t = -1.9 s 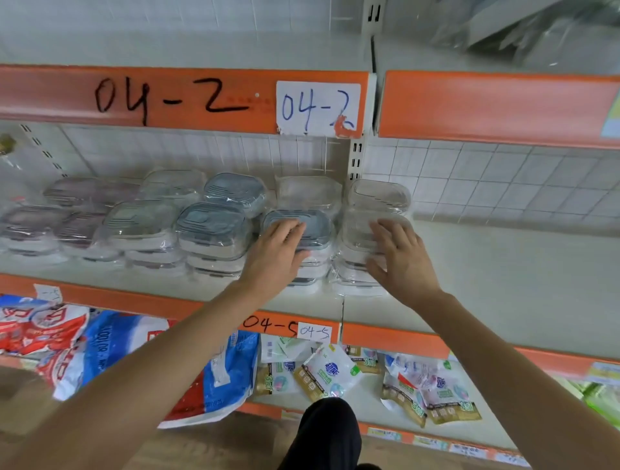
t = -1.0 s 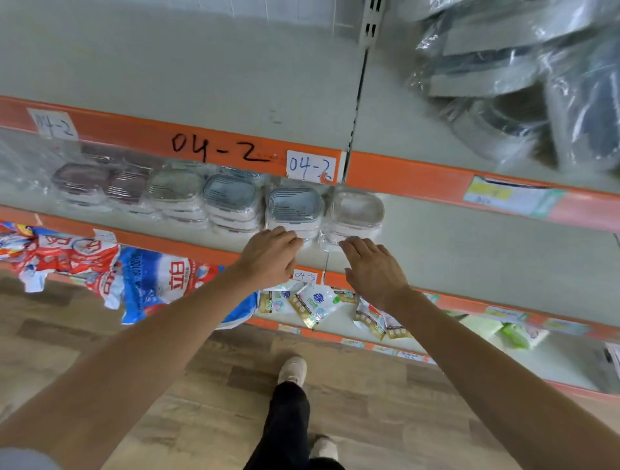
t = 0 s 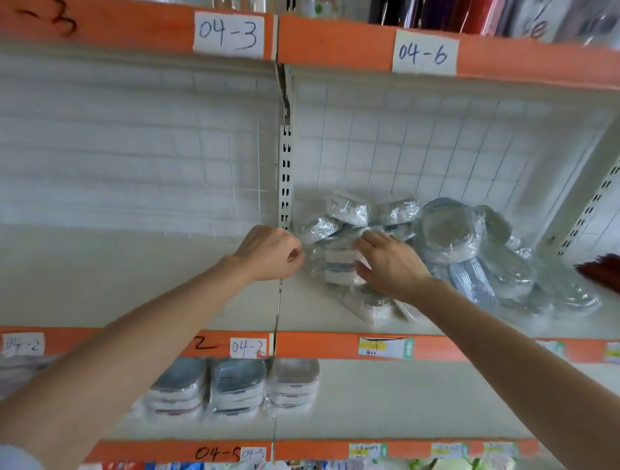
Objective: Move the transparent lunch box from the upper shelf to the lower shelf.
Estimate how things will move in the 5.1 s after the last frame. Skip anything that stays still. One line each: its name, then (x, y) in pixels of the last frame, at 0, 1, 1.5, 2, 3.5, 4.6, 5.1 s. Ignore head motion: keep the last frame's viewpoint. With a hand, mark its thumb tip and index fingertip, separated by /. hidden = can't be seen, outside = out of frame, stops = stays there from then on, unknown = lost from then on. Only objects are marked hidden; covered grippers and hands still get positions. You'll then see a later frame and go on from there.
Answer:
wrapped lunch box with pale green lid: (318, 230) (287, 238) (202, 282) (203, 281) outside (357, 432) (353, 418)
wrapped lunch box with pale green lid: (349, 208) (317, 206) (254, 274) (257, 275) outside (393, 425) (401, 415)
left hand: (300, 250)/(287, 258) (271, 235)/(269, 233) (182, 275)/(198, 261) (174, 298)/(196, 250) outside/(277, 435) (356, 458)/(341, 417) (357, 453)/(347, 416)
right hand: (354, 257)/(353, 246) (321, 221)/(330, 199) (271, 287)/(267, 262) (251, 276)/(264, 251) outside/(359, 431) (394, 444)/(389, 408) (394, 442)/(392, 413)

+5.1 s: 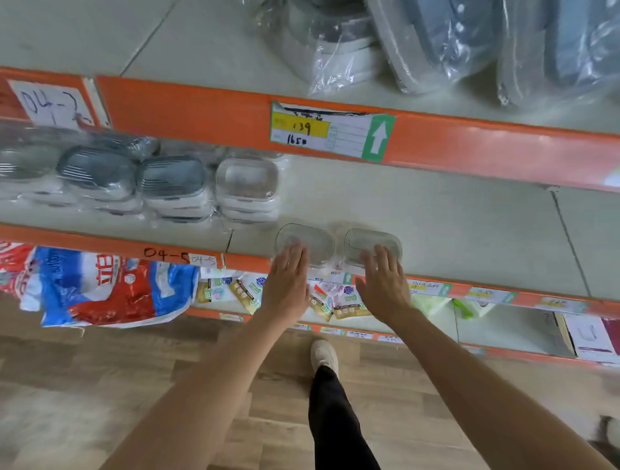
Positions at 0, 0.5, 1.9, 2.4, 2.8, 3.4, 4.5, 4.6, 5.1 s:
wrapped lunch box with pale green lid: (304, 244) (319, 195) (316, 189) stops
wrapped lunch box with pale green lid: (372, 249) (378, 205) (375, 197) stops
wrapped lunch box with grey-green lid: outside outside outside outside outside outside outside (14, 124) (226, 321)
wrapped lunch box with blue lid: outside outside outside outside outside outside outside (158, 118) (354, 349)
left hand: (310, 277)/(306, 241) (327, 215)/(318, 188) (162, 147)/(152, 160) outside outside (110, 26)/outside (75, 121)/outside (75, 208)/outside (232, 374)/(196, 284)
right hand: (358, 273)/(366, 245) (364, 229)/(372, 202) (347, 165)/(354, 93) outside outside outside (166, 94)/outside (179, 209)/(195, 3) (346, 386)/(369, 291)

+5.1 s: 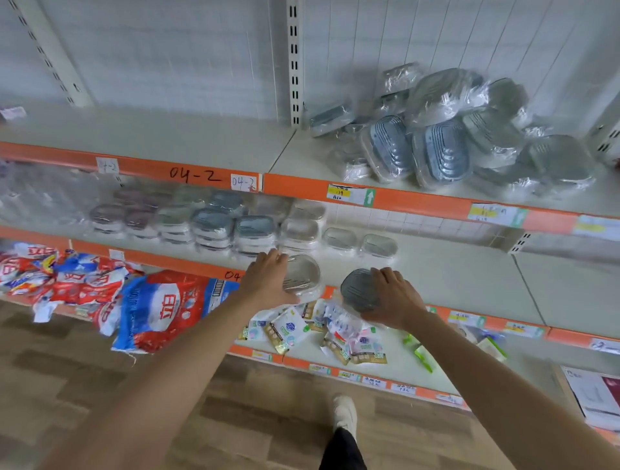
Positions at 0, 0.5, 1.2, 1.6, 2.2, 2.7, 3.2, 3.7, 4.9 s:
wrapped lunch box with grey-green lid: (299, 275) (341, 285) (338, 258) stops
wrapped lunch box with blue lid: (360, 290) (377, 286) (378, 263) stops
wrapped lunch box with blue lid: (331, 118) (331, 118) (331, 118) (331, 118) (331, 118) (331, 118) (337, 117) (335, 125) (242, 137)
wrapped lunch box with beige lid: (400, 78) (400, 78) (400, 78) (400, 78) (400, 78) (400, 78) (385, 90) (367, 88) (275, 142)
left hand: (301, 298)/(287, 258) (340, 296)/(340, 269) (335, 270)/(339, 248) (314, 274)/(314, 275) (296, 187)/(296, 192) (296, 127)/(297, 128) (330, 113)/(328, 103) (327, 140)/(325, 107) (248, 150)/(232, 124)
right hand: (356, 312)/(369, 269) (374, 299)/(382, 274) (377, 276)/(373, 255) (362, 282)/(357, 270) (368, 187)/(365, 170) (357, 106)/(356, 93) (374, 81)/(390, 63) (354, 83)/(365, 69) (269, 152)/(289, 117)

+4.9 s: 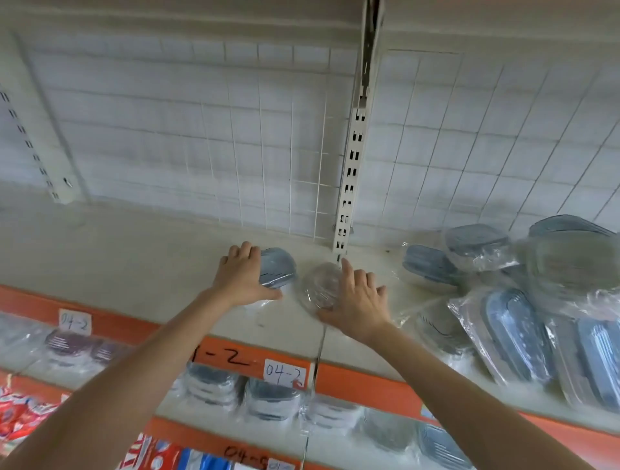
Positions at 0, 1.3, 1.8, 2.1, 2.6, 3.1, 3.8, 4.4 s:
wrapped lunch box with blue lid: (273, 269) outside outside (433, 454) (398, 383) (392, 381) (412, 407) (412, 407)
wrapped lunch box with beige lid: (324, 289) outside outside outside (448, 401) (447, 397) (472, 424) (472, 424)
left hand: (283, 295)/(263, 254) outside outside outside/(417, 419) (401, 399)/(397, 368) (394, 402)/(390, 374) outside (456, 345)/(451, 338)
right hand: (316, 306)/(343, 255) outside outside outside/(498, 444) (447, 412)/(446, 380) (443, 412)/(444, 385) outside (543, 373)/(541, 348)

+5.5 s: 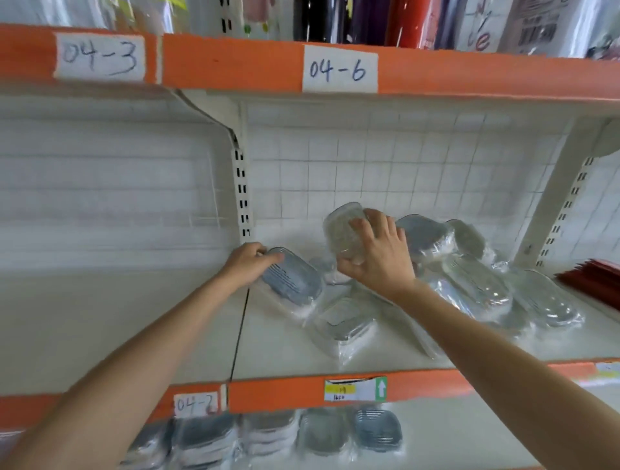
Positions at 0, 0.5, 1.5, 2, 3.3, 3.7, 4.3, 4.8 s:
wrapped lunch box with blue ribbed lid: (291, 280) (194, 315) (192, 308) (242, 345) outside (343, 428) (328, 421) (328, 423)
wrapped lunch box with green lid: (348, 232) (250, 294) (248, 281) (306, 299) outside (386, 425) (379, 415) (382, 417)
left hand: (284, 253)/(273, 257) (165, 299)/(149, 297) (198, 332)/(176, 290) (267, 381)/(223, 330) outside (345, 452)/(338, 407) (339, 453)/(331, 414) outside
right hand: (339, 261)/(353, 225) (244, 314)/(254, 285) (232, 303)/(263, 251) (303, 334)/(322, 267) outside/(425, 457) (395, 444)/(386, 399) (388, 440)/(375, 404) outside/(392, 450)

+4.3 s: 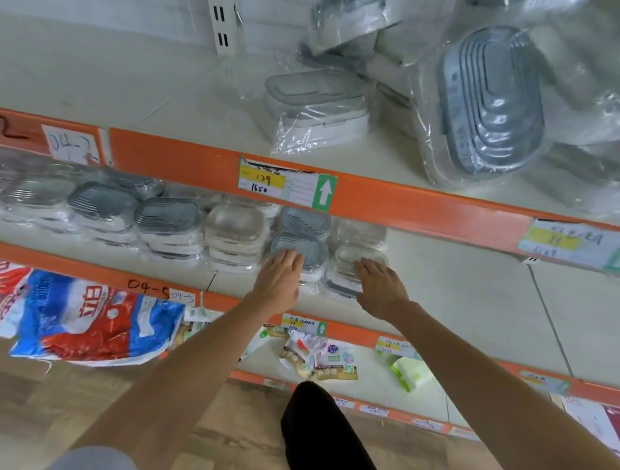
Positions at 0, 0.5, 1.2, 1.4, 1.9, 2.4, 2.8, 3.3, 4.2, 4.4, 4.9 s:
wrapped lunch box with grey ribbed lid: (318, 109) (318, 109) (318, 109) (324, 101) (309, 102) (245, 99) (233, 86) (201, 236) (246, 338) (290, 270) (317, 215)
wrapped lunch box with blue ribbed lid: (482, 105) (482, 105) (482, 105) (481, 94) (410, 103) (372, 105) (396, 107) (362, 182) (350, 372) (364, 306) (366, 223)
left hand: (298, 283)/(301, 248) (246, 300)/(252, 281) (308, 119)/(303, 91) (333, 132)/(319, 83) (311, 134)/(296, 74) (261, 133)/(221, 57) (235, 157)/(169, 9) (191, 296)/(159, 186) (222, 387)/(216, 323) (272, 302)/(271, 251) (312, 231)/(317, 198)
right hand: (356, 289)/(356, 254) (329, 316)/(330, 280) (448, 102)/(494, 33) (431, 135)/(514, 45) (384, 160)/(464, 55) (373, 165)/(415, 58) (378, 154)/(441, 49) (379, 233)/(381, 104) (354, 409)/(364, 321) (364, 333)/(383, 274) (365, 243)/(379, 208)

